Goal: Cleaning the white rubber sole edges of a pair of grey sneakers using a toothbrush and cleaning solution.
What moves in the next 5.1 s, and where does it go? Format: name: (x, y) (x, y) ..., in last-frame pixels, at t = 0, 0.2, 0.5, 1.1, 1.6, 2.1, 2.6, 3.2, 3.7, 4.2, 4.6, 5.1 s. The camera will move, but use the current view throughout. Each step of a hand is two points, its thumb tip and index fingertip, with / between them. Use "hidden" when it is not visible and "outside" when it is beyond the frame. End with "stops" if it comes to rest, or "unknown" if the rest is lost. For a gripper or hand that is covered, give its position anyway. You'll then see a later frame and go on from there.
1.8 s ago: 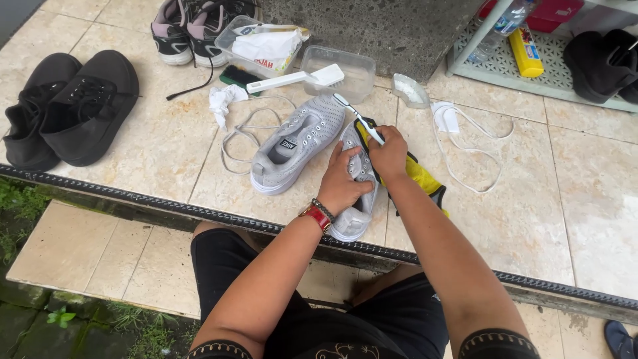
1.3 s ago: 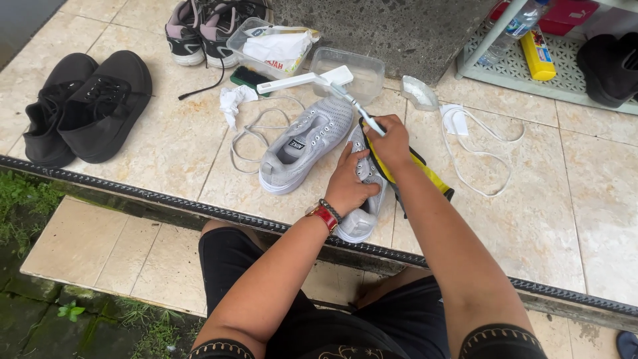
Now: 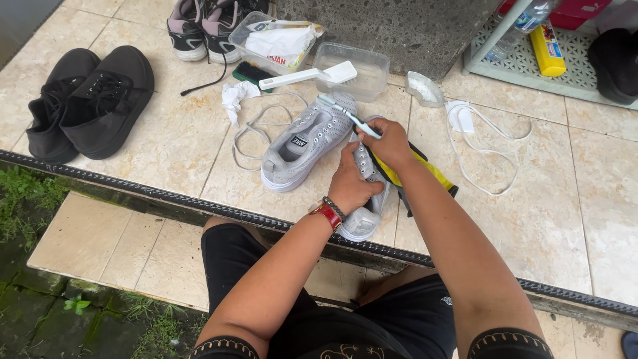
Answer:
grey sneaker with white sole: (367, 176) (368, 175) (369, 175) (370, 175) (370, 176) (370, 175) (369, 173) (373, 172) (370, 172) (364, 169) (376, 159) (376, 156)
white and dark blue toothbrush: (353, 119) (369, 114) (364, 132) (410, 136) (442, 136) (450, 135) (410, 146) (507, 152) (448, 169) (445, 171) (437, 170) (439, 165)
yellow and grey cloth: (414, 168) (398, 170) (405, 179) (416, 190) (414, 185) (417, 184) (416, 195) (425, 186) stops
left hand: (381, 188)/(356, 146) (381, 189)/(356, 146) (382, 188)/(356, 144) (383, 189)/(357, 144) (381, 188)/(355, 143) (373, 178)/(356, 144) (373, 176)/(357, 141) (382, 222)/(369, 193) (348, 197)/(342, 169) (353, 193)/(335, 161) (368, 178)/(347, 149) (371, 179)/(351, 153)
right hand: (358, 136)/(361, 130) (369, 136)/(370, 129) (373, 146)/(373, 141) (393, 156)/(396, 150) (420, 158)/(419, 156) (421, 159)/(423, 158) (400, 172)/(399, 171) (462, 166)/(465, 151) (429, 180)/(422, 168) (421, 180)/(422, 171) (438, 179)/(421, 174) (444, 176)/(430, 167)

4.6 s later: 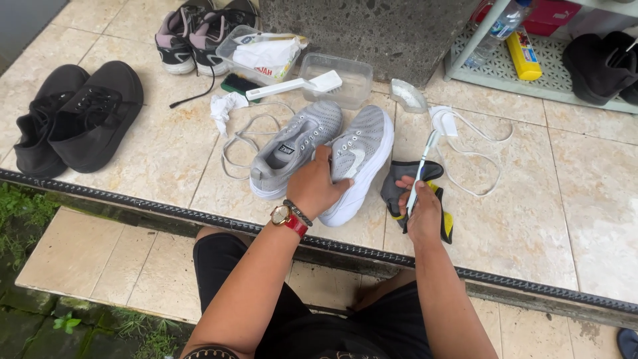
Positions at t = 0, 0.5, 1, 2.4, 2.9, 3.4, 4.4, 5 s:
grey sneaker with white sole: (357, 165) (358, 162) (358, 163) (356, 169) (365, 177) (356, 178) (357, 173) (359, 169)
white and dark blue toothbrush: (420, 174) (421, 168) (403, 185) (404, 192) (394, 206) (414, 186) (390, 213) (401, 199)
left hand: (350, 184)/(330, 156) (353, 185)/(333, 160) (345, 170)/(327, 166) (337, 161)/(326, 157) (347, 164)/(335, 159) (332, 155)/(329, 159) (335, 166)/(331, 163) (339, 168)/(332, 158)
right hand: (421, 182)/(405, 178) (426, 179)/(413, 171) (407, 197)/(406, 187) (412, 205)/(409, 193) (410, 219)/(404, 208) (421, 202)/(419, 188) (402, 223)/(392, 209) (412, 213)/(404, 198)

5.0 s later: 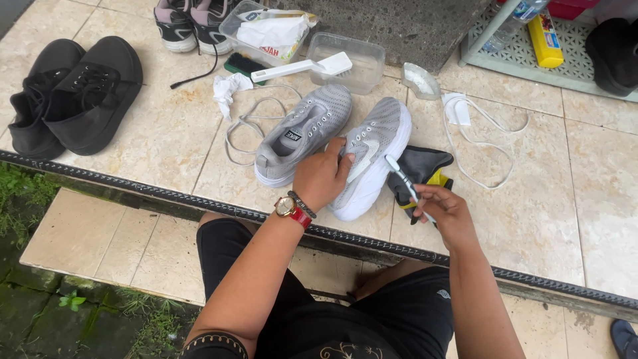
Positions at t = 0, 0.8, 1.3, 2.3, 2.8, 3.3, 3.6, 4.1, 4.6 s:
grey sneaker with white sole: (371, 158) (370, 156) (373, 156) (378, 156) (379, 157) (378, 156) (372, 152) (362, 148) (357, 144)
white and dark blue toothbrush: (411, 188) (412, 187) (426, 178) (409, 185) (409, 185) (404, 198) (428, 159) (429, 134) (423, 134)
left hand: (350, 156)/(342, 145) (350, 162)/(342, 141) (375, 183)/(352, 149) (382, 186)/(363, 148) (385, 189)/(366, 150) (383, 187)/(362, 146) (371, 179)/(350, 154) (364, 195)/(369, 173) (362, 194)/(370, 185)
right hand: (421, 204)/(414, 188) (421, 201)/(416, 185) (433, 193)/(429, 177) (410, 196)/(414, 177) (410, 196)/(413, 177) (408, 205)/(412, 186) (433, 181)/(437, 165) (445, 151)/(446, 138) (452, 129)/(448, 127)

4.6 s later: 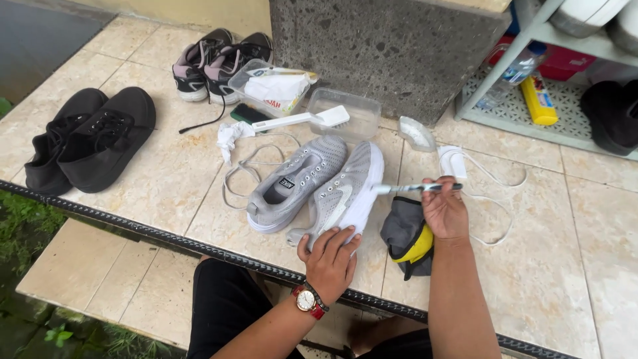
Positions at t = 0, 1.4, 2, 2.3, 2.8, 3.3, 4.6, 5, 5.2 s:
grey sneaker with white sole: (346, 197) (349, 197) (353, 196) (355, 197) (356, 198) stops
white and dark blue toothbrush: (417, 187) (418, 186) (429, 182) (431, 178) (432, 171) (428, 170) (432, 171) (440, 173) (441, 170)
left hand: (349, 249)/(358, 240) (342, 252)/(359, 249) (348, 254)/(362, 250) (349, 256)/(364, 250) stops
right hand: (446, 185)/(442, 183) (446, 177)/(440, 181) (458, 178)/(457, 180) (459, 178)/(457, 181) (458, 180)/(455, 176) (457, 177)/(450, 174) (458, 175)/(456, 178) (470, 175)/(464, 177) (469, 174)/(463, 175)

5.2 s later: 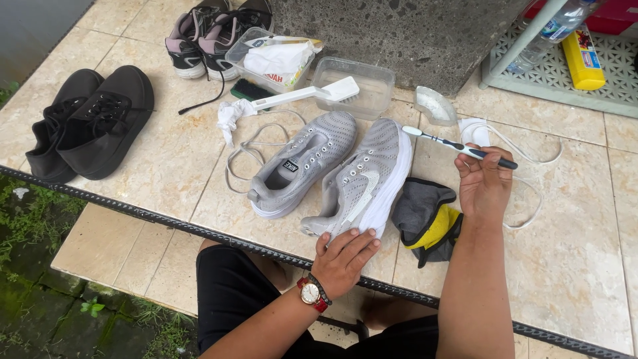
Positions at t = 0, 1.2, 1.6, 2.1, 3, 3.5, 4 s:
right hand: (494, 153)/(487, 153) (497, 152)/(488, 155) (499, 150)/(488, 153) (479, 153)/(480, 144) (484, 154)/(482, 152) (479, 154)/(478, 153) (477, 156)/(478, 153)

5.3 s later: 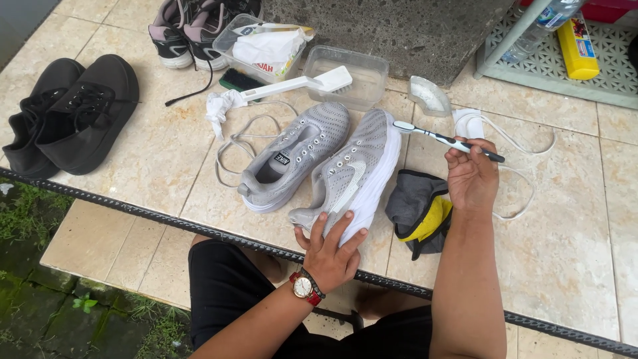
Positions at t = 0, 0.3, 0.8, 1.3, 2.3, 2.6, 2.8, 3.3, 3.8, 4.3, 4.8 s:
white and dark blue toothbrush: (449, 141) (446, 142) (447, 154) (446, 150) (440, 165) (430, 169) (435, 168) (431, 169) (426, 177) (430, 172) (422, 177)
right hand: (477, 148)/(475, 146) (474, 149)/(472, 146) (478, 153)/(473, 153) (477, 155)/(472, 153) (473, 163)/(466, 162) (462, 167)/(454, 165) (467, 166)/(459, 163) (463, 166)/(455, 163) (456, 171)/(447, 170) (460, 167)/(452, 166) (449, 170)/(441, 169)

